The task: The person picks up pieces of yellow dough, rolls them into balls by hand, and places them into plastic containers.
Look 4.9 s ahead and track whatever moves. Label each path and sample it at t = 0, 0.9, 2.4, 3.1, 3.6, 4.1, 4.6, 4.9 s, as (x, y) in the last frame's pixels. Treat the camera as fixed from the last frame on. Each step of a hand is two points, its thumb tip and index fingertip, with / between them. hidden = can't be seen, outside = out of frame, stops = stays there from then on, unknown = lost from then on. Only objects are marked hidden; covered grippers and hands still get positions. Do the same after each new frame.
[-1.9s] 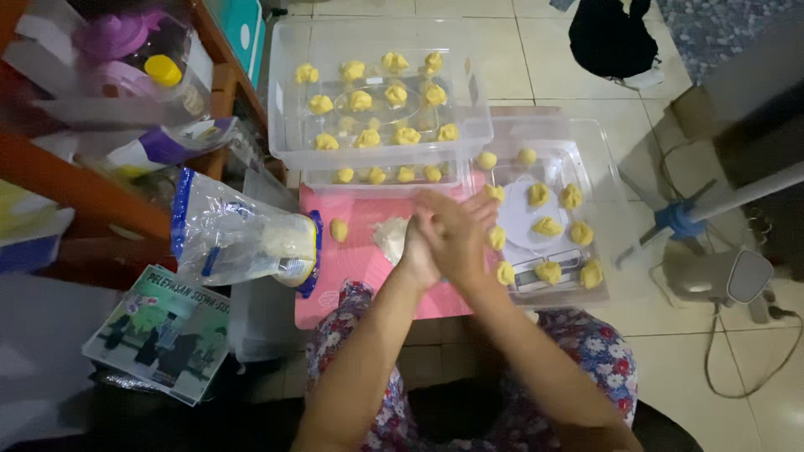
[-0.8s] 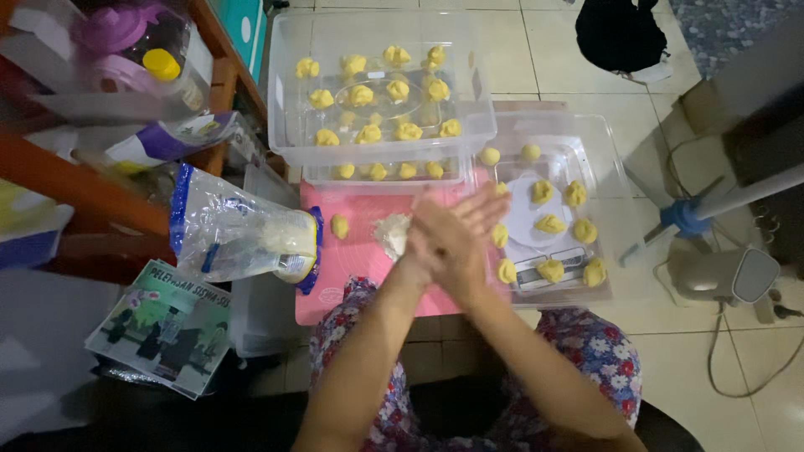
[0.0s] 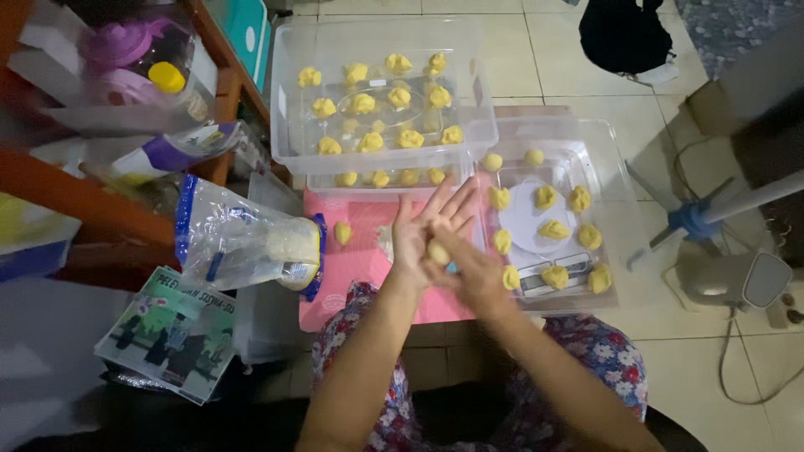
yellow dough ball: (438, 252) (449, 240) (437, 249) (442, 254) (457, 238) (445, 248) (444, 249) (436, 253)
left hand: (401, 189)/(453, 171) (432, 206)/(495, 186) (409, 192)/(462, 171) (421, 193)/(474, 177) (421, 178)/(473, 187) (413, 203)/(486, 179) (406, 192)/(460, 177) (417, 196)/(453, 170)
right hand: (424, 264)/(433, 232) (424, 249)/(439, 213) (415, 264)/(429, 222) (413, 264)/(438, 227) (437, 241)/(457, 209) (414, 257)/(426, 211) (426, 267)/(441, 227) (413, 271)/(427, 229)

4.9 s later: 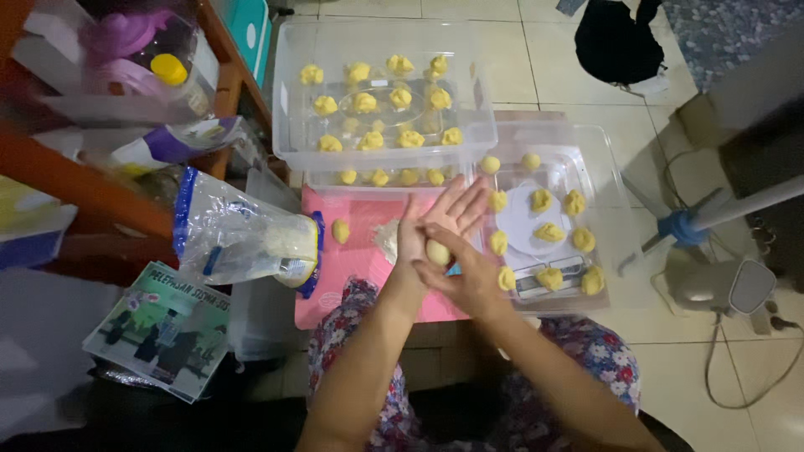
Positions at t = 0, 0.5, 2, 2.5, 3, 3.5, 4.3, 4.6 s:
yellow dough ball: (437, 252) (453, 230) (438, 244) (441, 242) (448, 238) (438, 232) (465, 214) (470, 214)
left hand: (420, 195)/(456, 170) (426, 177)/(476, 184) (404, 199)/(479, 174) (403, 190)/(457, 175) (418, 179)/(465, 187) (407, 183)/(462, 166) (448, 195)/(464, 207) (463, 204)/(467, 212)
right hand: (415, 269)/(429, 228) (430, 229)/(448, 188) (410, 251)/(418, 210) (425, 256)/(440, 224) (425, 242)/(433, 203) (431, 250)/(463, 194) (462, 225)/(470, 196) (464, 218)/(474, 189)

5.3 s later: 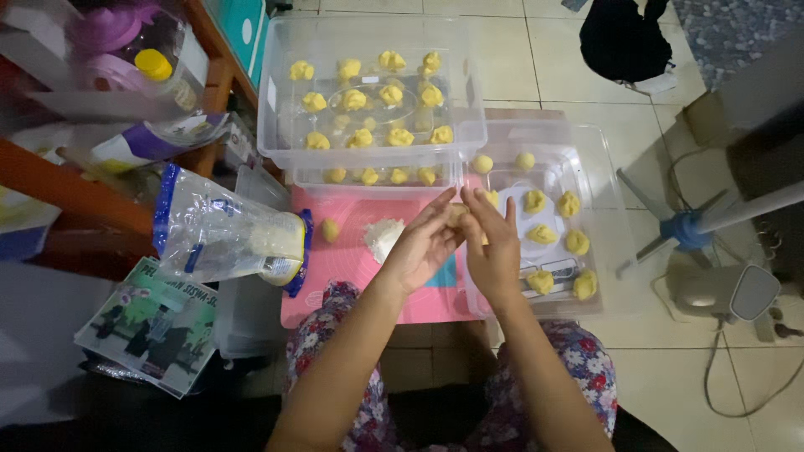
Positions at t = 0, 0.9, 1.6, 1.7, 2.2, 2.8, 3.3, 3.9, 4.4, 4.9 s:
yellow dough ball: (457, 215) (455, 218) (458, 208) (455, 210) (450, 216) (452, 213) (447, 217) (444, 226) (448, 211) (450, 203)
left hand: (447, 207)/(455, 193) (453, 202)/(466, 196) (445, 201)/(459, 191) (452, 197)/(466, 190) (443, 188)/(463, 191) (443, 194)/(460, 184) (439, 195)/(453, 193) (451, 194)/(467, 210) (444, 196)/(457, 190) (414, 200)/(449, 168)
right hand: (462, 217)/(463, 191) (458, 212)/(464, 205) (452, 216)/(464, 201) (454, 210)/(464, 203) (487, 210)/(479, 199) (457, 211)/(462, 210) (461, 209)/(467, 204) (451, 226)/(451, 224) (447, 219)/(457, 211) (465, 210)/(467, 203)

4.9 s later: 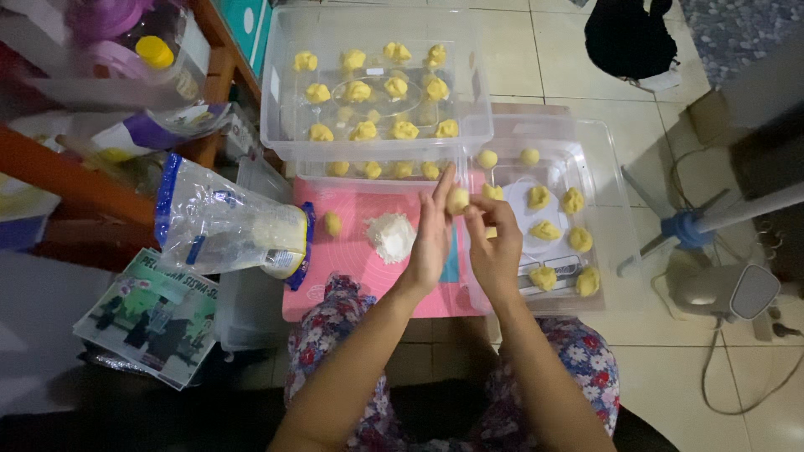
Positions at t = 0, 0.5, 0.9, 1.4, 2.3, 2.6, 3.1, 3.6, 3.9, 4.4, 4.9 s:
yellow dough ball: (457, 200) (458, 199) (425, 204) hidden hidden (439, 207) (573, 158) (557, 159) stops
yellow dough piece: (492, 193) (492, 193) (492, 193) (492, 193) (492, 193) (492, 193) (492, 193) (492, 193) (490, 197) (460, 174) hidden
left hand: (421, 195)/(455, 163) (450, 194)/(457, 180) (400, 179)/(413, 178) (337, 152)/(377, 146) (343, 152)/(386, 148) (349, 156)/(390, 154) (369, 158)/(407, 160) (377, 159)/(410, 163) (378, 160)/(419, 161) (410, 165)/(435, 157) (358, 183)/(406, 156)
right hand: (471, 206)/(472, 199) (472, 203)/(495, 180) (440, 203)/(447, 189) (394, 256)/(393, 253) (384, 250)/(385, 249) (452, 209)/(445, 204) (575, 159)/(585, 143) (550, 160)/(550, 151) (485, 209)/(480, 193) (476, 180)/(473, 154) (383, 251)/(371, 226)

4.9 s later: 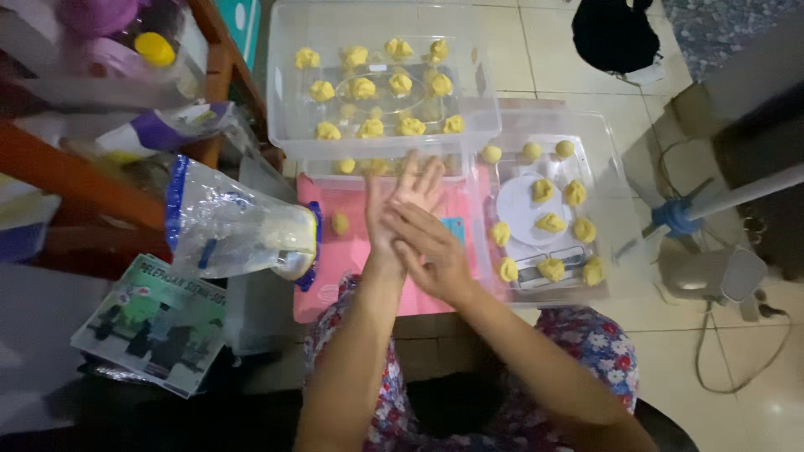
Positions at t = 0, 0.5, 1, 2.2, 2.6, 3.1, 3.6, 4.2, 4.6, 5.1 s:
yellow dough piece: hidden hidden hidden hidden (423, 234) (423, 238) (437, 213) (425, 239) (424, 235) (440, 215)
left hand: (366, 175)/(412, 147) (407, 174)/(450, 171) (370, 180)/(431, 166) (422, 176)/(456, 186) (397, 179)/(452, 176) (386, 179)/(447, 167) (406, 172)/(469, 170) (382, 177)/(443, 158) (383, 177)/(441, 163) (418, 175)/(477, 174)
right hand: (395, 242)/(383, 218) (422, 186)/(412, 168) (387, 247)/(385, 236) (408, 205)/(412, 182) (394, 224)/(398, 192) (406, 248)/(417, 213) (410, 210)/(432, 170) (401, 249)/(415, 217) (404, 249)/(425, 210) (403, 238)/(421, 198)

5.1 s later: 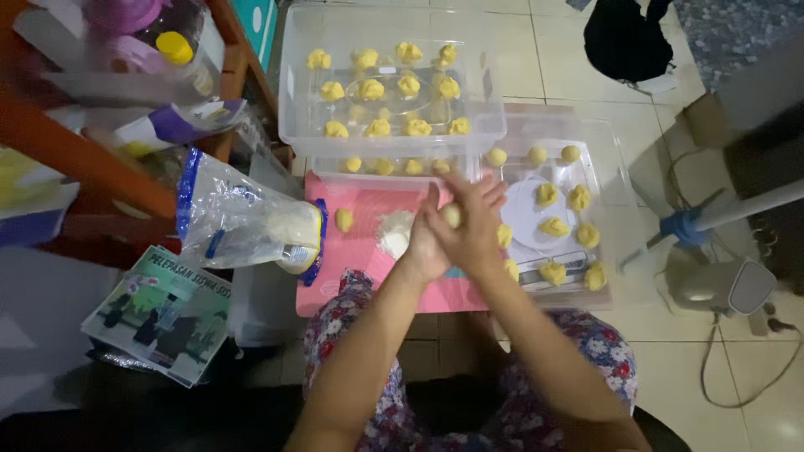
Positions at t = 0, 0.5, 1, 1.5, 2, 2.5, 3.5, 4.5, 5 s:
yellow dough piece: (451, 216) (428, 242) (440, 231) (448, 224) (430, 246) (445, 224) (437, 242) (435, 232) (436, 234)
left hand: (430, 178)/(488, 177) (405, 180)/(462, 166) (401, 180)/(461, 168) (418, 186)/(480, 179) (398, 179)/(457, 162) (411, 156)/(459, 182) (400, 181)/(460, 170) (414, 180)/(482, 173) (398, 185)/(455, 170)
right hand: (414, 239)/(432, 200) (395, 253)/(423, 208) (425, 243)/(440, 206) (413, 217)/(435, 183) (397, 260)/(421, 219) (424, 231)/(444, 190) (413, 260)/(434, 217) (396, 234)/(420, 195) (420, 251)/(434, 215)

